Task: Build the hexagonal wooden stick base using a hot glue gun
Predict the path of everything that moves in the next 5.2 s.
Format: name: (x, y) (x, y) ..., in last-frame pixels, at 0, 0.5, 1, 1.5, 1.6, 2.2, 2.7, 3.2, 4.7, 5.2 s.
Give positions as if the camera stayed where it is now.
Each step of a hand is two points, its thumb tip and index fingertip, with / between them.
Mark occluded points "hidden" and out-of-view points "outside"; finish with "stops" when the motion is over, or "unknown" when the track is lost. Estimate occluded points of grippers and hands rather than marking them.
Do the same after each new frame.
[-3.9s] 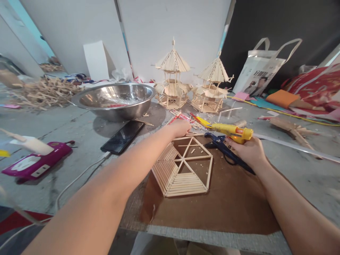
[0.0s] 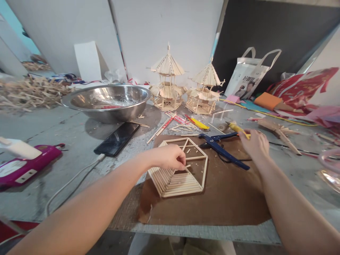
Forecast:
blue cutting pliers: (219, 147) (215, 141) (254, 115) (230, 131) (231, 131) (233, 135) (223, 139) (208, 143) (207, 145) (207, 145)
short wooden stick: (187, 166) (187, 152) (184, 144) (190, 143) (193, 147) (198, 143) (201, 153) (192, 140) (193, 144) (193, 145)
left hand: (184, 169)/(184, 170) (186, 158)/(192, 146) (187, 144)/(184, 141) (192, 142)/(187, 142) (195, 148)/(190, 147) (193, 140)/(189, 140) (200, 156)/(201, 158) (191, 143)/(194, 147) (192, 148)/(192, 155) (193, 148)/(191, 157)
right hand: (239, 133)/(243, 132) (222, 150)/(221, 149) (238, 130)/(243, 130) (221, 146)/(219, 147) (222, 147)/(221, 146) (215, 147)/(215, 142) (207, 154)/(208, 150) (210, 154)/(206, 138) (216, 158)/(207, 141) (215, 157)/(207, 143)

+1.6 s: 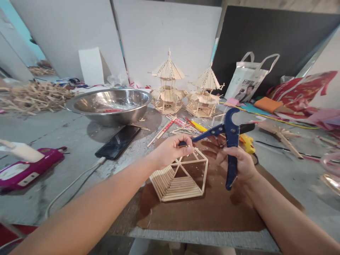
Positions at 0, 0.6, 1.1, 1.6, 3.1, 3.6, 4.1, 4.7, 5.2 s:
blue cutting pliers: (230, 135) (232, 139) (223, 143) (208, 147) (207, 148) (207, 149) (207, 149) (206, 148) (211, 144)
short wooden stick: (193, 150) (198, 147) (202, 157) (192, 143) (193, 147) (194, 148) (194, 150) (195, 148) (185, 165)
left hand: (195, 151)/(190, 151) (193, 143)/(189, 144) (201, 160)/(201, 162) (191, 147)/(194, 150) (192, 152)/(193, 159) (193, 152)/(191, 161) (195, 152)/(190, 161) (194, 151)/(192, 159) (183, 168)/(181, 168)
right hand: (222, 151)/(221, 150) (215, 151)/(215, 145) (207, 158)/(208, 154) (211, 158)/(207, 142) (217, 161)/(207, 145) (215, 160)/(207, 146) (212, 158)/(208, 147) (210, 156)/(210, 151) (211, 151)/(214, 146)

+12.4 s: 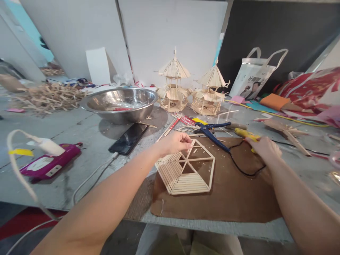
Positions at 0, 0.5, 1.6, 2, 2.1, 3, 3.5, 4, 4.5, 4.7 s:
yellow hot glue gun: (249, 136) (259, 121) (223, 141) (223, 141) (223, 141) (224, 141) (228, 137) (225, 138) stops
short wooden stick: (190, 145) (188, 137) (186, 134) (187, 135) (187, 135) (187, 135) (192, 135) stops
left hand: (194, 147)/(192, 147) (190, 139)/(187, 138) (186, 130)/(186, 134) (187, 131)/(187, 133) (187, 131)/(187, 134) (188, 131)/(188, 134) (193, 140)/(190, 142) stops
right hand: (246, 138)/(255, 142) (259, 127)/(259, 129) (217, 153)/(213, 146) (217, 153)/(214, 148) (217, 153)/(214, 147) (218, 152)/(214, 146) (219, 146)/(218, 143) stops

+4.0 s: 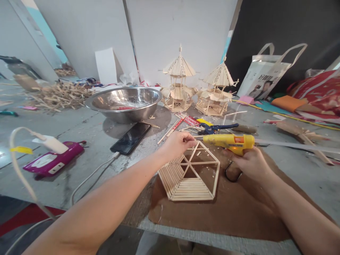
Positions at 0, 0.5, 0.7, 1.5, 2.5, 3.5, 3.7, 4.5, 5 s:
yellow hot glue gun: (233, 142) (233, 142) (234, 142) (215, 161) (214, 162) (232, 153) stops
short wooden stick: (194, 137) (194, 137) (194, 137) (198, 150) (198, 151) (199, 164) (195, 171) (195, 177) (194, 177)
left hand: (197, 143)/(195, 145) (197, 143)/(195, 145) (197, 142)/(194, 145) (196, 153)/(197, 151) (197, 154)/(195, 154) (197, 167)/(196, 164) (196, 173)/(196, 172) (197, 178)/(200, 178) (195, 177)/(199, 178)
right hand: (224, 152)/(223, 147) (224, 152)/(223, 148) (225, 152)/(224, 146) (220, 164)/(224, 174) (218, 165)/(224, 175) (237, 156)/(240, 167) (240, 153)/(241, 164) stops

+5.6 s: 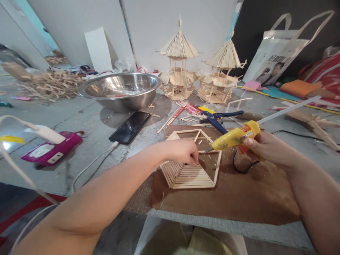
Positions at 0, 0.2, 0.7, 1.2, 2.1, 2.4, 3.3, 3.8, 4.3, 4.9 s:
yellow hot glue gun: (237, 138) (237, 138) (237, 139) (236, 138) (237, 135) (240, 133) (269, 120) (260, 122) stops
left hand: (196, 166)/(198, 166) (196, 166)/(199, 166) (195, 166)/(198, 166) (195, 166)/(197, 166) (195, 166)/(197, 166) (195, 164)/(196, 165) (192, 136)/(186, 139) (192, 136)/(187, 140) (192, 137)/(186, 141) (188, 133)/(183, 137)
right hand: (242, 141)/(242, 152) (241, 141)/(241, 153) (241, 140)/(241, 153) (241, 140)/(241, 153) (241, 139)/(242, 150) (244, 136)/(242, 147) (265, 124)/(266, 123) (260, 125)/(263, 129) (261, 124)/(264, 124) (258, 125)/(266, 126)

